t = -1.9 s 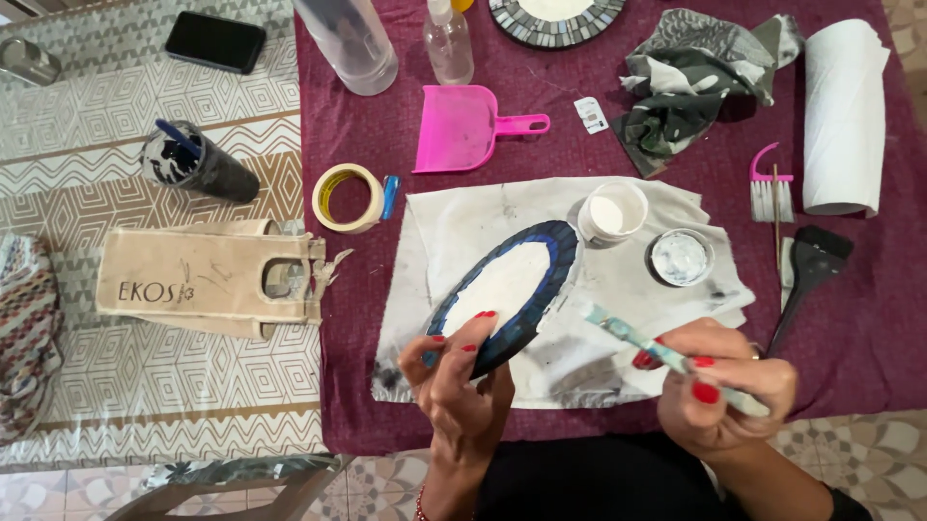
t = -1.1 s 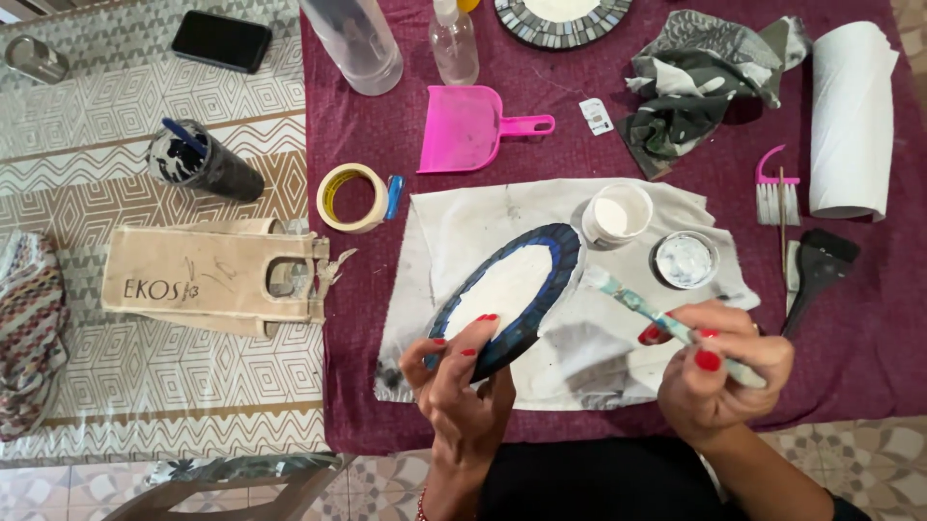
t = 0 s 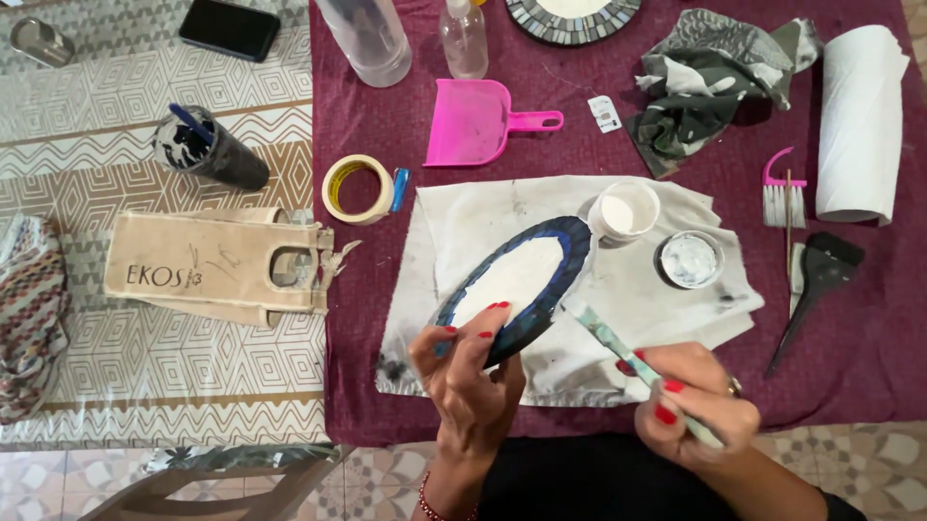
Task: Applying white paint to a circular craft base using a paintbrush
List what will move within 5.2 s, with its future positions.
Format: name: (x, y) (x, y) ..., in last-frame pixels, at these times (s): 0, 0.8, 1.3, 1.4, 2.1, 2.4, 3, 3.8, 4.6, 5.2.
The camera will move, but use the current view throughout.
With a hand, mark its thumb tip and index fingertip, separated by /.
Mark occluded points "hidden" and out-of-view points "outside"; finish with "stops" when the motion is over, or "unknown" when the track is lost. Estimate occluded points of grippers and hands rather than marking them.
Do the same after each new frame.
round craft base with blue mosaic rim: (513, 292) (513, 292) (516, 289) (510, 291) (509, 292) (509, 295) (515, 292) (510, 294) (547, 340) (563, 315)
pale green paintbrush: (645, 372) (635, 392) (632, 376) (640, 383) (673, 351) (663, 335) (674, 330) (711, 262) (564, 244) (610, 199)
left hand: (492, 327)/(491, 344) (497, 329)/(494, 342) (495, 326)/(493, 340) (495, 324)/(489, 338) (496, 325)/(489, 343) (495, 324)/(488, 342) (500, 330)/(487, 354) (494, 326)/(478, 345) (511, 343)/(513, 334) (536, 380)/(447, 291)
right hand: (648, 405)/(664, 402) (654, 421)/(664, 409) (664, 415)/(667, 395) (660, 410)/(667, 393) (692, 393)/(711, 373) (685, 360)/(698, 347) (693, 356)/(701, 347) (745, 280)/(745, 279) (570, 341)/(556, 277) (599, 326)/(606, 237)

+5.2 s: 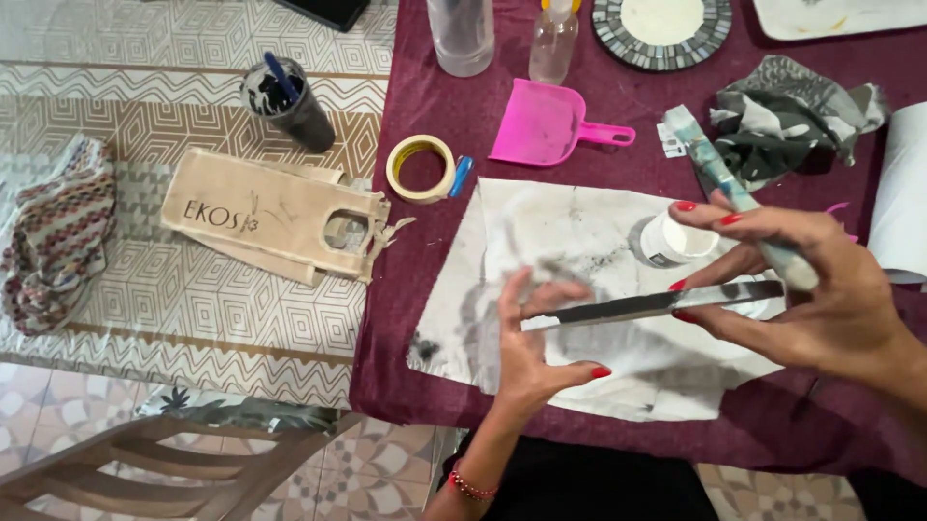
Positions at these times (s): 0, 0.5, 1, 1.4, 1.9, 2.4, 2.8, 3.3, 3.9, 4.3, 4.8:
round craft base with blue mosaic rim: (655, 304) (631, 325) (647, 319) (599, 288) (600, 291) (609, 294) (601, 294) (609, 296) stops
pale green paintbrush: (736, 195) (716, 206) (721, 197) (831, 213) (728, 244) (815, 249) (809, 378) (763, 381) (788, 343) stops
left hand: (606, 366)/(530, 267) (593, 342)/(546, 283) (593, 331)/(565, 298) (554, 328)/(567, 312) (556, 326)/(581, 306) (563, 326)/(567, 323) (569, 331)/(565, 330) (570, 342)/(548, 354) (582, 347)/(554, 350) (574, 349)/(561, 363) (574, 349)/(561, 354)
right hand: (691, 318)/(730, 229) (685, 328)/(708, 241) (695, 315)/(718, 230) (830, 246)/(807, 223) (718, 246)/(718, 230) (845, 259)/(831, 256) (876, 417)/(845, 396) (833, 424)/(793, 403) (831, 378)/(818, 367) (823, 373)/(819, 369) (824, 372)/(814, 366)

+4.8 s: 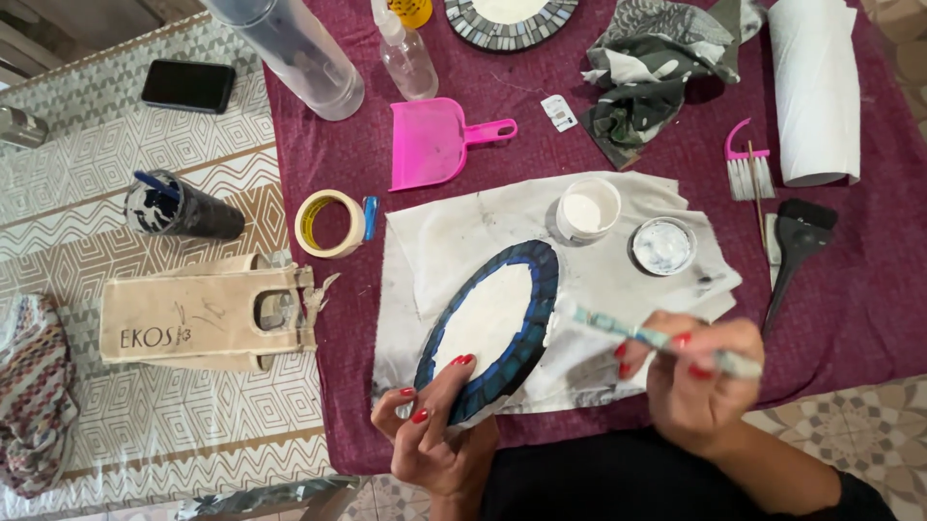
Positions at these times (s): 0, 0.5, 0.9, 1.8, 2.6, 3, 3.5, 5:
pale green paintbrush: (659, 339) (669, 291) (659, 387) (678, 377) (661, 331) (658, 305) (672, 319) (680, 423)
right hand: (694, 357)/(686, 352) (709, 308)/(698, 301) (705, 417)/(693, 398) (714, 406)/(707, 394) (706, 340)/(692, 338) (706, 312)/(690, 312) (726, 316)/(701, 322) (697, 421)/(691, 457)

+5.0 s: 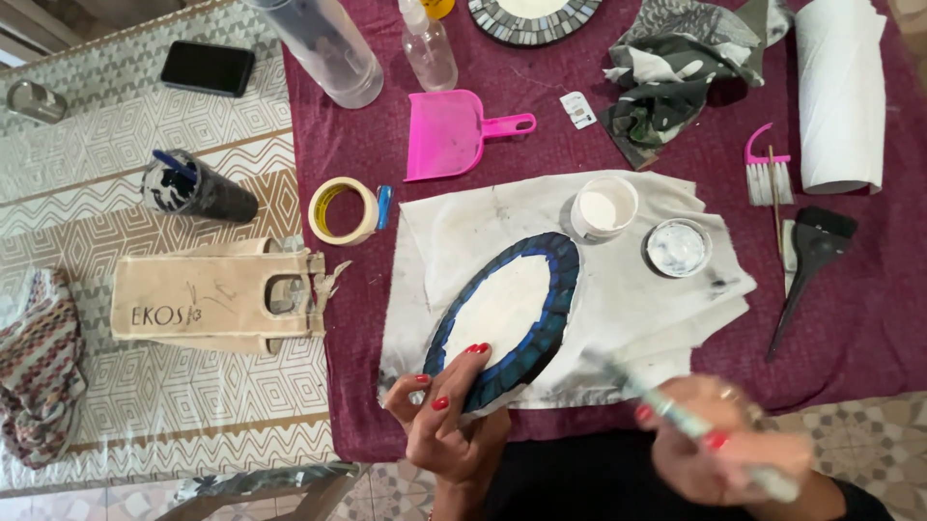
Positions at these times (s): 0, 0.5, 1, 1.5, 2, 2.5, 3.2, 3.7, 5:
pale green paintbrush: (690, 424) (663, 421) (685, 387) (677, 365) (693, 351) (711, 309) (648, 218) (709, 280) (667, 368)
left hand: (477, 382)/(451, 408) (480, 384)/(451, 409) (484, 382)/(450, 411) (476, 384)/(449, 412) (474, 382)/(449, 412) (466, 388)/(444, 410) (453, 386)/(442, 407) (472, 378)/(449, 391) (473, 373)/(463, 394)
right hand: (707, 423)/(700, 458) (646, 429)/(700, 469) (738, 438)/(718, 412) (724, 392)/(711, 377) (741, 381)/(725, 365) (743, 321)/(731, 316) (636, 218)/(633, 212) (732, 290)/(735, 288) (696, 408)/(704, 389)

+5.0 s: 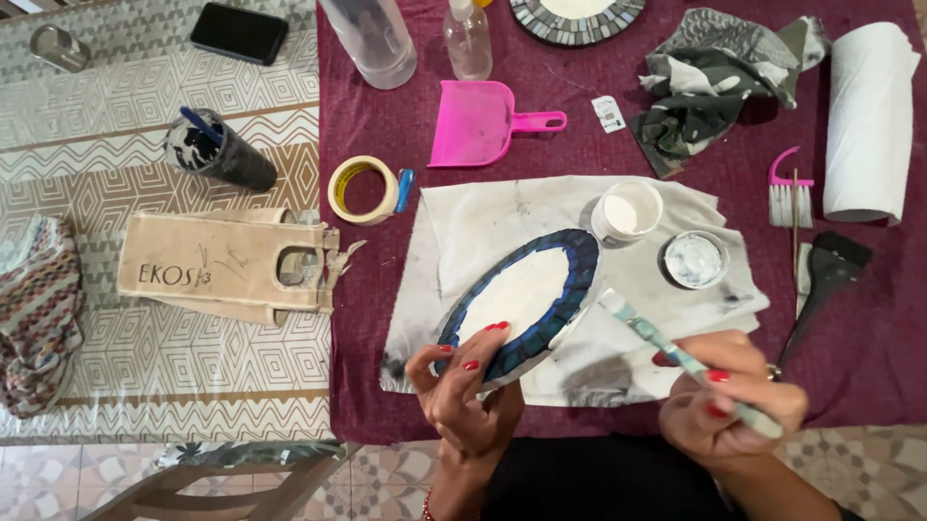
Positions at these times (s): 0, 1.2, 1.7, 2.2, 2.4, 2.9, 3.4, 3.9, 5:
pale green paintbrush: (688, 363) (690, 357) (617, 436) (624, 426) (639, 427) (607, 443) (650, 411) (673, 407) (702, 380)
left hand: (493, 354)/(484, 373) (493, 361)/(484, 379) (501, 353)/(497, 356) (501, 340)/(509, 346) (496, 342)/(513, 348) (483, 364)/(512, 355) (498, 344)/(510, 350) (493, 340)/(515, 346) (504, 336)/(513, 352)
right hand: (716, 404)/(723, 386) (716, 384)/(719, 377) (644, 467)/(659, 458) (639, 440)/(666, 457) (652, 445)/(662, 452) (625, 462)/(631, 467) (669, 419)/(667, 442) (675, 423)/(698, 436) (715, 416)/(726, 405)

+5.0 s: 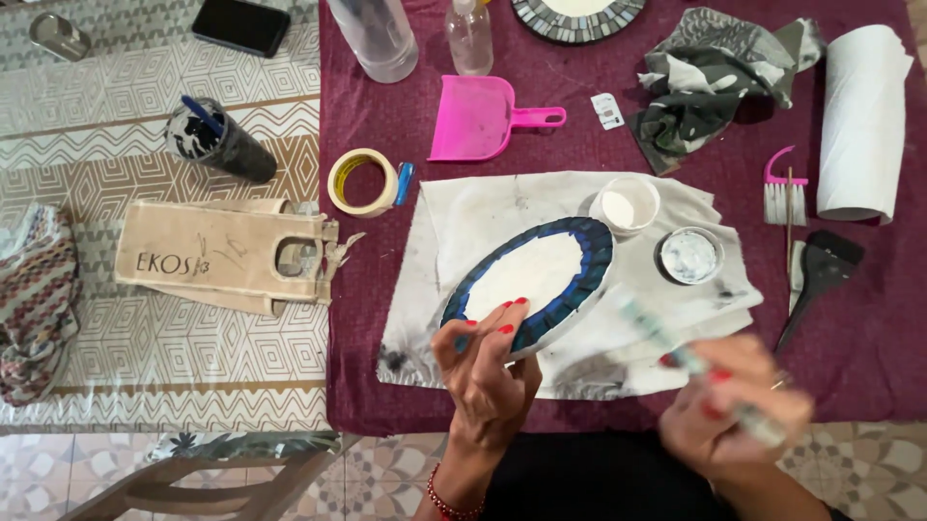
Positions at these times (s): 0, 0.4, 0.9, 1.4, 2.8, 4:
pale green paintbrush: (700, 369) (700, 361) (683, 404) (655, 386) (684, 325) (698, 300)
left hand: (506, 323)/(515, 336) (508, 327)/(510, 342) (499, 332)/(503, 340) (493, 345)/(504, 342) (482, 339)/(458, 360) (477, 340)/(457, 362)
right hand: (712, 402)/(723, 394) (717, 402)/(727, 389) (708, 462)/(689, 435) (674, 419)/(678, 399) (737, 325)/(722, 325) (740, 313)/(734, 313)

